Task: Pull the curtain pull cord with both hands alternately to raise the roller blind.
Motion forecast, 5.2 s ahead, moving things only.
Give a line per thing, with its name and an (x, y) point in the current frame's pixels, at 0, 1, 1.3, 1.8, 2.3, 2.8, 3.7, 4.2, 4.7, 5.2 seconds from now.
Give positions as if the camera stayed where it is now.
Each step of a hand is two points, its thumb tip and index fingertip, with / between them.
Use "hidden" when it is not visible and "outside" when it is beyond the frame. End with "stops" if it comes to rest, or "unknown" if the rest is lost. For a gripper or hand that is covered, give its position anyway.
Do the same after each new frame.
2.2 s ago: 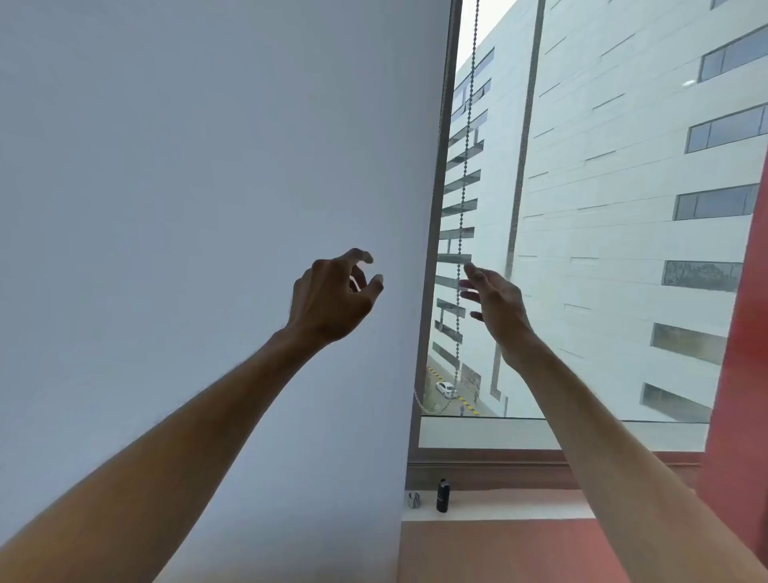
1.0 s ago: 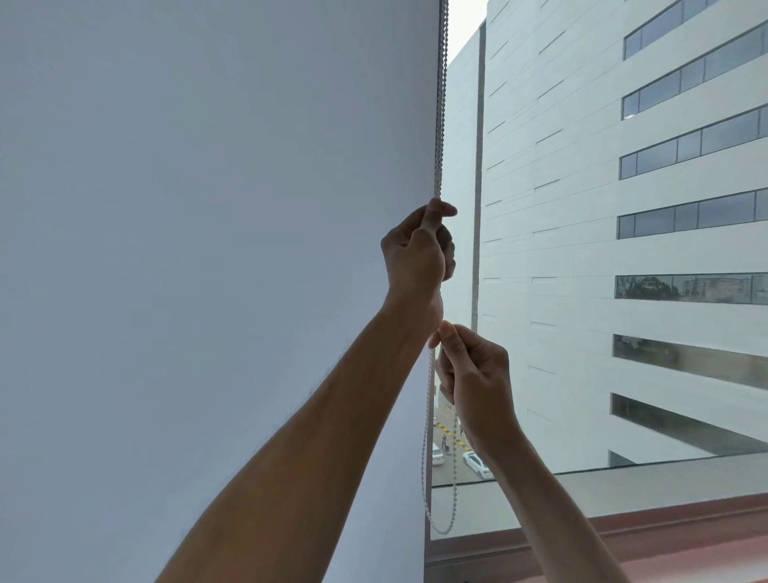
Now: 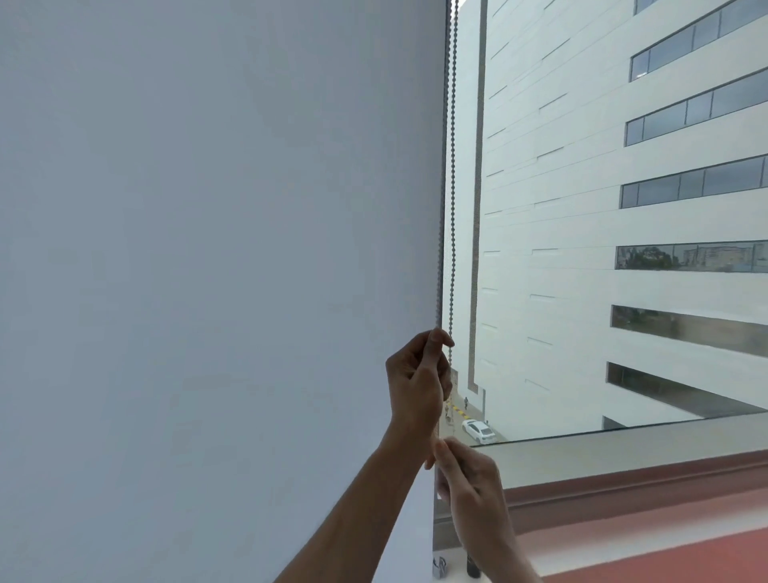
beaded pull cord loop: (442, 313) (462, 206) (475, 183) (479, 179) (473, 196) (458, 242) (462, 309) (459, 264) (458, 206) (471, 197)
grey roller blind: (218, 288) (215, 228) (215, 228) (215, 228) (241, 232) (235, 278) (198, 320) (198, 320) (198, 320) (220, 241)
left hand: (438, 339)/(454, 352) (456, 266)/(462, 248) (462, 140)/(478, 141) (477, 111)/(491, 135) (456, 147)/(473, 155) (453, 278)/(472, 286) (470, 438)/(487, 457) (456, 205)/(457, 212) (464, 126)/(487, 135) (460, 137)/(481, 150)
right hand: (431, 441)/(427, 479) (452, 97)/(433, 101) (461, 57)/(444, 60) (474, 57)/(457, 65) (465, 58)/(449, 66) (455, 212)/(444, 220) (465, 372)/(448, 388) (453, 371)/(435, 390) (494, 105)/(463, 113) (465, 74)/(448, 70)

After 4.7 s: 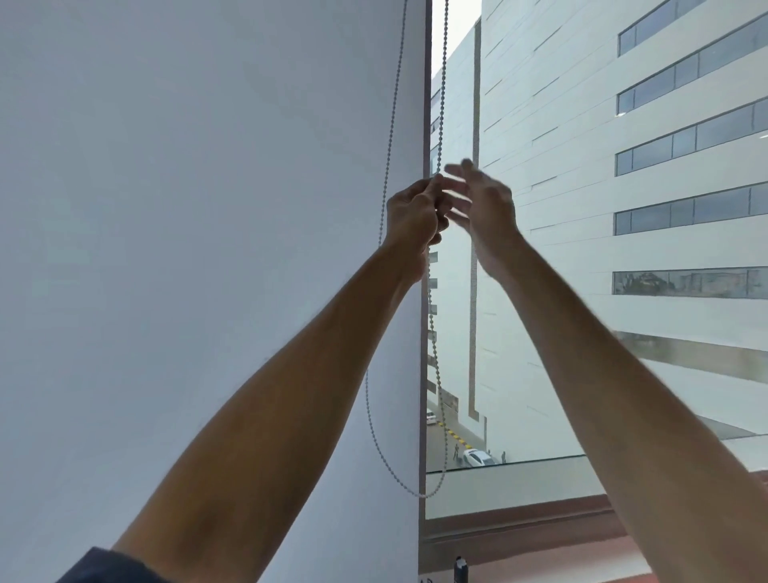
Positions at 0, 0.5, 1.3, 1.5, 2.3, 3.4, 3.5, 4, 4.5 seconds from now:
beaded pull cord loop: (433, 246) (445, 239) (434, 298) (435, 321) (434, 308) (434, 238) (437, 241) (427, 287) (432, 322)
grey roller blind: (211, 288) (227, 283) (237, 337) (238, 343) (217, 317) (234, 275) (237, 278) (239, 305) (227, 283)
left hand: (436, 182)/(456, 189) (434, 190)/(452, 200) (434, 356)/(448, 374) (434, 403)/(446, 424) (420, 367)/(415, 373) (427, 210)/(445, 228) (427, 215)/(445, 232) (424, 334)/(435, 353) (425, 442)/(433, 461)
right hand: (461, 165)/(437, 170) (437, 140)/(422, 138) (434, 305)/(419, 311) (433, 350)/(420, 356) (431, 390)/(421, 410) (431, 151)/(417, 153) (433, 159)/(421, 160) (425, 278)/(412, 285) (431, 374)/(415, 383)

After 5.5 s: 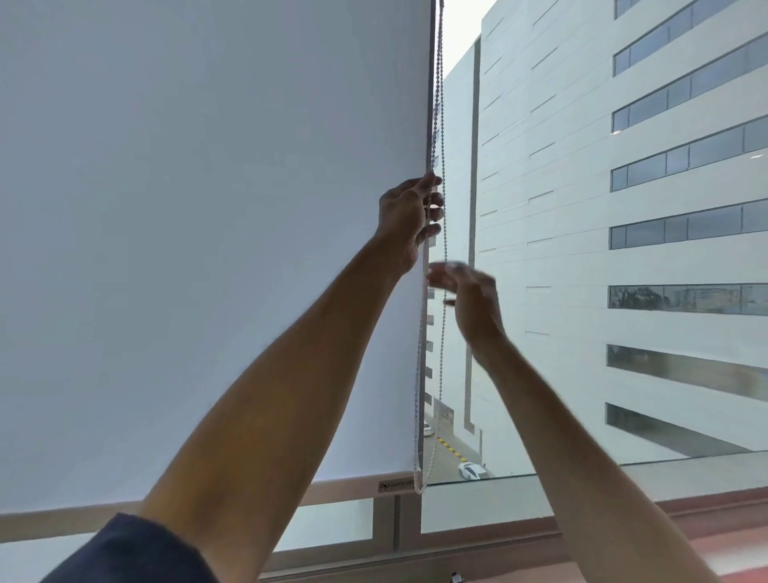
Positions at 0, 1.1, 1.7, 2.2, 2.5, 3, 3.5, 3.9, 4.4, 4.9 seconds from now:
beaded pull cord loop: (436, 246) (434, 258) (434, 302) (437, 336) (442, 332) (434, 283) (436, 245) (440, 240) (435, 274) (439, 328)
grey roller blind: (212, 255) (228, 260) (235, 252) (235, 244) (209, 212) (209, 212) (209, 212) (223, 180) (243, 203) (260, 213)
left hand: (429, 180)/(443, 187) (430, 249)/(447, 263) (435, 363)/(441, 385) (441, 452)/(450, 477) (446, 460)/(453, 487) (439, 249)/(444, 259) (430, 210)/(451, 216) (432, 213)/(444, 239) (430, 284)/(441, 302) (441, 397)/(455, 407)
right hand: (452, 265)/(426, 269) (428, 208)/(414, 204) (431, 315)/(416, 319) (433, 404)/(418, 409) (439, 406)/(424, 412) (430, 403)/(412, 422) (465, 198)/(446, 199) (435, 158)/(416, 154) (431, 234)/(419, 234) (438, 344)/(423, 350)

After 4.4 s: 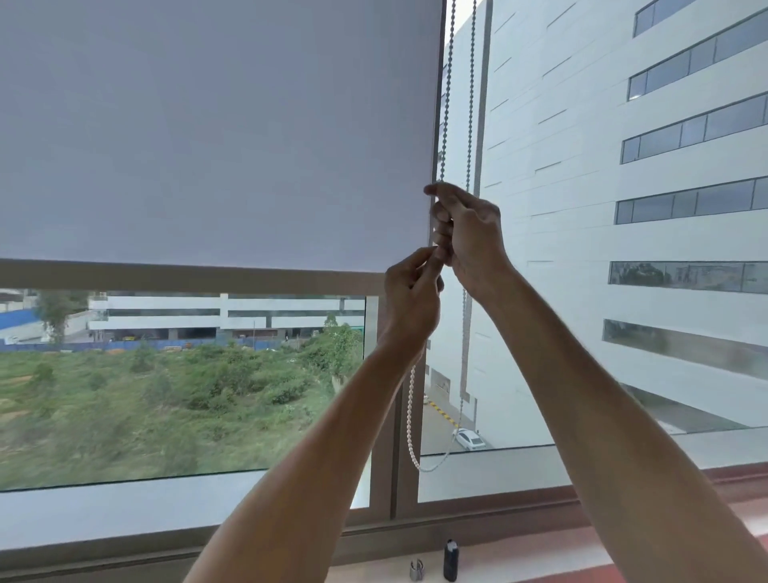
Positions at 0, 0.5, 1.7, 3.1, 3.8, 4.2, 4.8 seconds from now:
beaded pull cord loop: (440, 240) (443, 299) (424, 249) (444, 249) (434, 329) (444, 307) (436, 232)
grey roller blind: (217, 147) (239, 161) (181, 40) (225, 49) hidden hidden outside
left hand: (435, 251)/(446, 271) (442, 372)/(457, 382) (425, 157)/(435, 164) (436, 289)/(448, 307) (433, 452)/(449, 472) (411, 369)/(428, 359) (449, 179)/(465, 181)
right hand: (438, 194)/(424, 194) (441, 317)/(425, 323) (406, 372)/(401, 408) (443, 230)/(428, 234) (432, 393)/(418, 403) (441, 387)/(430, 411) (467, 219)/(450, 217)

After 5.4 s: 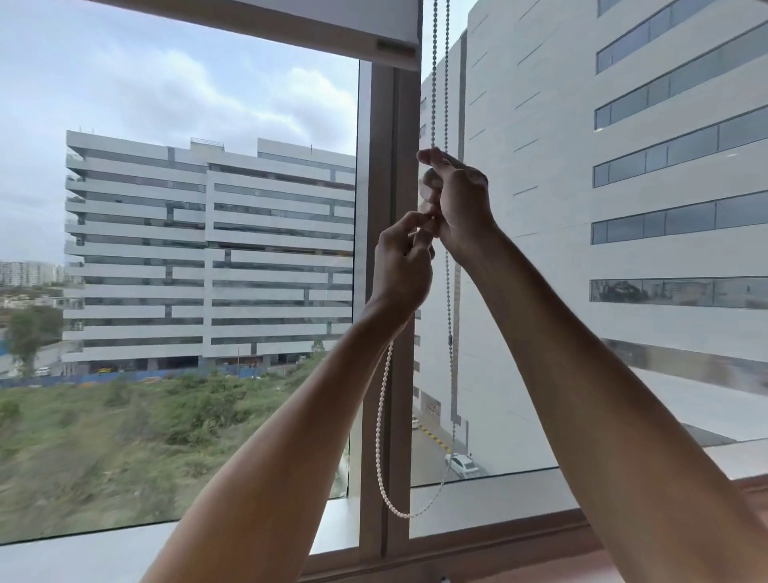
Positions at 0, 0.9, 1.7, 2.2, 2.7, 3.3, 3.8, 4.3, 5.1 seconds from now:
beaded pull cord loop: (439, 246) (430, 302) (437, 311) (427, 274) (438, 234) (450, 242) (443, 307) (444, 336) (426, 292)
left hand: (424, 229)/(440, 234) (426, 405)/(438, 420) (412, 437)/(421, 455) (436, 198)/(451, 202) (445, 193)/(463, 210) (436, 236)/(451, 254) (441, 399)/(454, 414) (446, 506)/(466, 517) (421, 220)/(445, 216)
right hand: (429, 159)/(416, 162) (431, 334)/(414, 345) (435, 398)/(417, 413) (417, 402)/(400, 425) (473, 139)/(441, 147) (444, 154)/(430, 166) (440, 324)/(426, 345) (444, 424)/(429, 450) (424, 432)/(403, 461)

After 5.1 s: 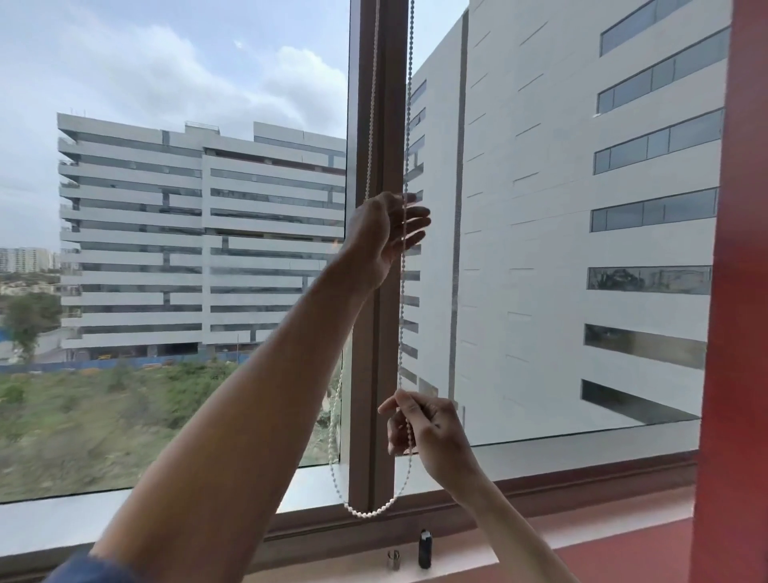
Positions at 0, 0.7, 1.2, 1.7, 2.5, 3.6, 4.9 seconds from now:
beaded pull cord loop: (403, 270) (422, 222) (419, 220) (408, 270) (410, 289) (415, 205) (400, 264)
left hand: (398, 206)/(419, 202) (427, 161)/(442, 170) (419, 194)/(431, 211) (407, 337)/(410, 356) (416, 437)/(424, 452) (418, 168)/(434, 180) (404, 352)/(402, 379)
right hand: (399, 392)/(381, 417) (434, 99)/(411, 107) (417, 132)/(403, 131) (405, 281)/(390, 288) (406, 366)/(390, 378) (441, 162)/(418, 166) (400, 295)/(383, 304)

